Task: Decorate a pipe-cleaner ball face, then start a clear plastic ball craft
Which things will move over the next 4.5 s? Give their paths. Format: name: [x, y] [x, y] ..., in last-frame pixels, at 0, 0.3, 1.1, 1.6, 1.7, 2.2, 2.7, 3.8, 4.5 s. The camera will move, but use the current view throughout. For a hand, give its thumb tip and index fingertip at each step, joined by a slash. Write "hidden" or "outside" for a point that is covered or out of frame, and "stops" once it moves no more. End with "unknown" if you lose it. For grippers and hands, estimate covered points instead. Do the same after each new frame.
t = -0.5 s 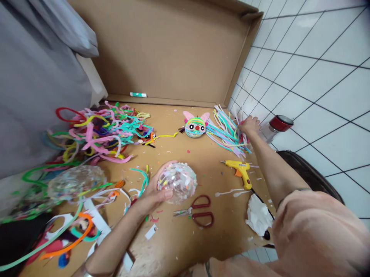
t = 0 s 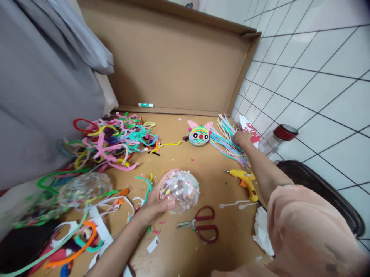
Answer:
clear plastic ball: [179, 192] [182, 194] [179, 189] [179, 190] [179, 190] [179, 191] [175, 200] [170, 195] [178, 190]
long pale pink pipe cleaner: hidden hidden hidden hidden hidden [241, 145] [239, 215] [193, 274] [198, 265]
white paper with red design: [249, 129] [236, 137] stops
left hand: [172, 202]/[179, 169] [174, 205]/[181, 171] [174, 200]/[179, 168] [173, 200]/[179, 167] [173, 201]/[179, 168] [176, 201]/[180, 170] [165, 221]/[182, 176] [155, 203]/[180, 168] [163, 196]/[175, 163]
right hand: [231, 138]/[233, 135] [230, 139]/[236, 135] [228, 142]/[227, 142] [225, 142]/[228, 141] [226, 139]/[228, 138] [236, 121]/[242, 125] [188, 181]/[190, 180] [156, 219]/[179, 172] [170, 203]/[189, 173]

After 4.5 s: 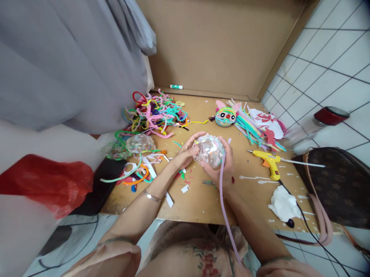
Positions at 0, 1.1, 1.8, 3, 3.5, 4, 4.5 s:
clear plastic ball: [209, 152] [207, 154] [204, 156] [205, 155] [196, 145] [198, 145] [202, 149]
long pale pink pipe cleaner: [223, 202] [211, 204] [209, 207] [215, 210] [231, 201] [193, 174] [193, 174]
left hand: [200, 150]/[206, 133] [214, 173]/[212, 137] [196, 169]/[208, 134] [199, 166]/[209, 138] [191, 149]/[197, 127] [191, 144]/[198, 132] [197, 139]/[204, 137]
right hand: [201, 161]/[220, 139] [195, 168]/[220, 149] [197, 171]/[221, 151] [196, 172]/[219, 145] [221, 152]/[232, 132] [222, 149]/[228, 131] [196, 163]/[210, 135]

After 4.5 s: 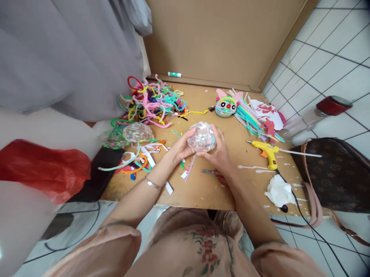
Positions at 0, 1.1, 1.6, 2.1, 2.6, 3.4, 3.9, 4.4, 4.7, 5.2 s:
clear plastic ball: [202, 138] [201, 138] [205, 137] [205, 139] [205, 137] [203, 137] [204, 139] [201, 143] [202, 144] [203, 146]
yellow hot glue gun: [267, 151] [267, 151] [267, 151] [267, 151] [267, 151] [269, 150] [270, 147] [238, 121] [238, 125] [235, 126]
left hand: [197, 128]/[203, 127] [196, 128]/[203, 128] [211, 151]/[206, 123] [211, 153]/[207, 123] [210, 151]/[204, 119] [207, 149]/[201, 122] [209, 150]/[204, 124] [199, 152]/[205, 128] [200, 155]/[206, 131] [201, 156]/[209, 132]
right hand: [195, 152]/[210, 123] [195, 153]/[209, 125] [203, 153]/[214, 124] [202, 152]/[213, 127] [201, 153]/[212, 125] [255, 145]/[264, 142] [265, 152]/[271, 154] [232, 128]/[241, 128] [233, 132]/[241, 132] [232, 133]/[238, 133]

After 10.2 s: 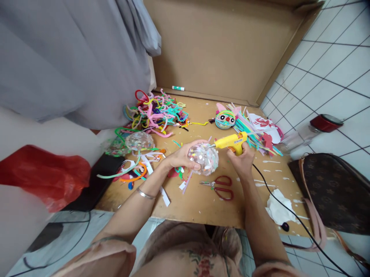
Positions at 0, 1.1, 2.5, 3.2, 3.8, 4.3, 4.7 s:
clear plastic ball: [203, 158] [203, 156] [186, 139] [202, 154] [202, 156] stops
long pale pink pipe cleaner: [190, 176] [190, 176] [187, 167] [257, 186] [260, 189] [251, 193] [251, 194]
yellow hot glue gun: [233, 142] [234, 142] [243, 158] stops
left hand: [200, 171]/[209, 145] [199, 169]/[208, 143] [179, 142]/[187, 123] [196, 162]/[205, 140] [196, 165]/[205, 142] stops
right hand: [231, 150]/[236, 151] [231, 150]/[235, 151] [210, 144]/[207, 146] [230, 150]/[228, 149] [228, 156]/[225, 155] [223, 158]/[222, 155] unknown

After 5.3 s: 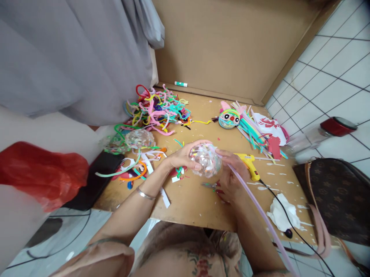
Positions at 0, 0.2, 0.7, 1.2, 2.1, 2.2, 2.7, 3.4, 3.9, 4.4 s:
long pale pink pipe cleaner: [258, 205] [255, 208] [245, 209] [242, 211] [254, 211] [256, 211] [259, 211] [235, 213] [246, 211] [245, 212]
right hand: [222, 163]/[217, 161] [222, 163]/[217, 163] [220, 163]/[216, 164] [219, 165]/[213, 164] [219, 165]/[214, 165] [219, 165]/[214, 164] [221, 166]/[212, 163] [207, 170]/[211, 156] [201, 170]/[211, 148] [201, 169]/[210, 147]

